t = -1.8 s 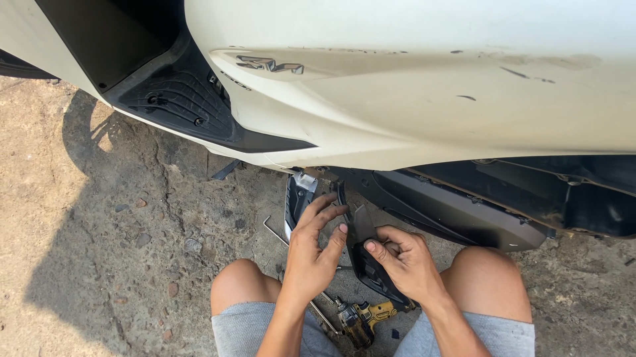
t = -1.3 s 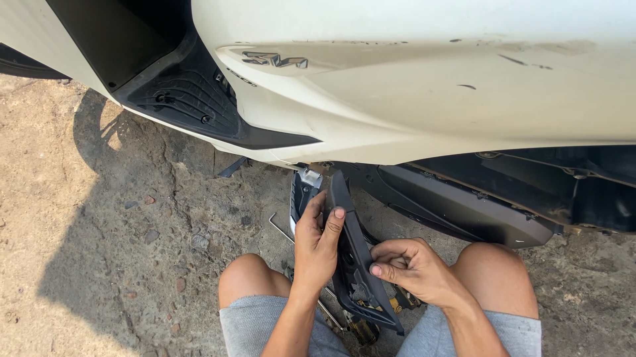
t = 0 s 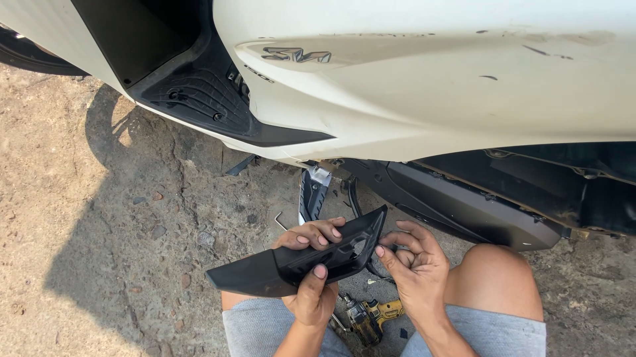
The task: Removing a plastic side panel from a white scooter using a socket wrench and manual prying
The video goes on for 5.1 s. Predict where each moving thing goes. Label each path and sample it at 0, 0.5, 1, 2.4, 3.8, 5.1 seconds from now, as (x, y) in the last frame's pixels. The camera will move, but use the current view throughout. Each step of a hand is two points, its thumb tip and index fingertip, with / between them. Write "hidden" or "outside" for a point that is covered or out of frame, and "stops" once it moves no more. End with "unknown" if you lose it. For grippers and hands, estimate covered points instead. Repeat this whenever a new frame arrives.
black plastic side panel: (306, 260) (313, 273) (307, 261) (299, 251) (305, 250) (297, 237)
left hand: (322, 268)/(305, 243) (337, 279)/(318, 260) (315, 272)/(298, 248) (292, 260)/(278, 235) (304, 258)/(291, 233) (280, 245)/(267, 222)
right hand: (381, 255)/(399, 224) (378, 252)/(402, 210) (382, 244)/(410, 200) (377, 240)/(396, 205) (382, 236)/(400, 206) (374, 236)/(379, 219)

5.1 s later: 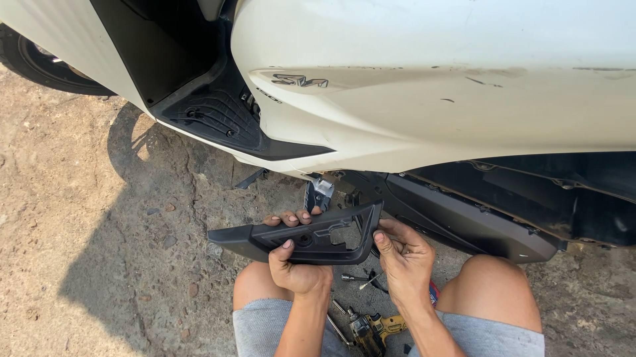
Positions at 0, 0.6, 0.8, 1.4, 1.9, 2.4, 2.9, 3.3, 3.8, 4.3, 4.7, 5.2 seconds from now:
black plastic side panel: (303, 238) (307, 237) (306, 238) (302, 238) (305, 237) (305, 237) (308, 236) (314, 238) (319, 240) (301, 240) (319, 242) (306, 243)
left hand: (287, 245)/(276, 224) (278, 236)/(271, 214) (275, 238)/(267, 215) (273, 239)/(264, 216) (275, 234)/(268, 212) (275, 233)/(268, 210) (277, 230)/(272, 209) (282, 229)/(280, 208) (288, 234)/(287, 215) (272, 240)/(263, 221) (287, 232)/(286, 215) (276, 231)/(276, 213)
right hand: (376, 239)/(381, 223) (367, 251)/(373, 240) (369, 250)/(372, 242) (368, 252)/(369, 238) (362, 262)/(369, 226) (367, 260)/(384, 240) (360, 265)/(368, 227) (362, 269)/(380, 241) (375, 260)/(394, 262) (372, 258)/(373, 240) (361, 269)/(363, 259) (366, 261)/(367, 259)

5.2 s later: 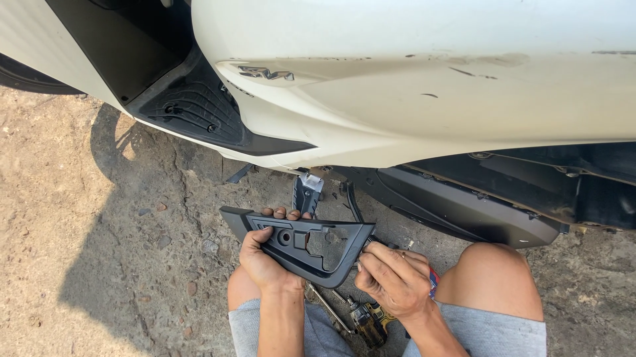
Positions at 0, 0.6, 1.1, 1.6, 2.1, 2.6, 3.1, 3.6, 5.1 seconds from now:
black plastic side panel: (298, 242) (265, 242) (282, 242) (283, 247) (279, 265) (295, 252) (320, 250) (314, 248) (275, 279)
left hand: (266, 231)/(265, 212) (232, 237)/(229, 216) (250, 238)/(244, 212) (254, 242)/(247, 217) (278, 274)/(266, 249) (265, 238)/(264, 213) (292, 226)/(298, 204) (285, 226)/(290, 205) (289, 276)/(275, 262)
right hand: (361, 259)/(361, 256) (372, 261)/(356, 260) (357, 261)/(350, 256) (359, 263)/(348, 263) (366, 251)/(360, 247) (375, 283)/(370, 267) (378, 293)/(376, 274) (374, 290)/(371, 264) (362, 257)/(367, 253)

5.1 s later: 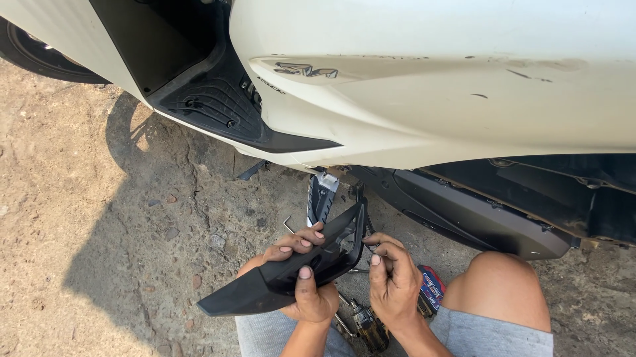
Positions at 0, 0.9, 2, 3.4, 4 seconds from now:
black plastic side panel: (296, 268) (295, 234) (317, 209) (230, 106) (230, 106)
left hand: (304, 268)/(291, 253) (278, 236)/(270, 213) (311, 232)/(304, 212) (314, 189)/(314, 180) (357, 200)/(357, 194)
right hand: (372, 255)/(378, 252) (376, 253)/(372, 230) (348, 260)/(351, 249) (409, 313)/(396, 302) (505, 301)/(511, 296)

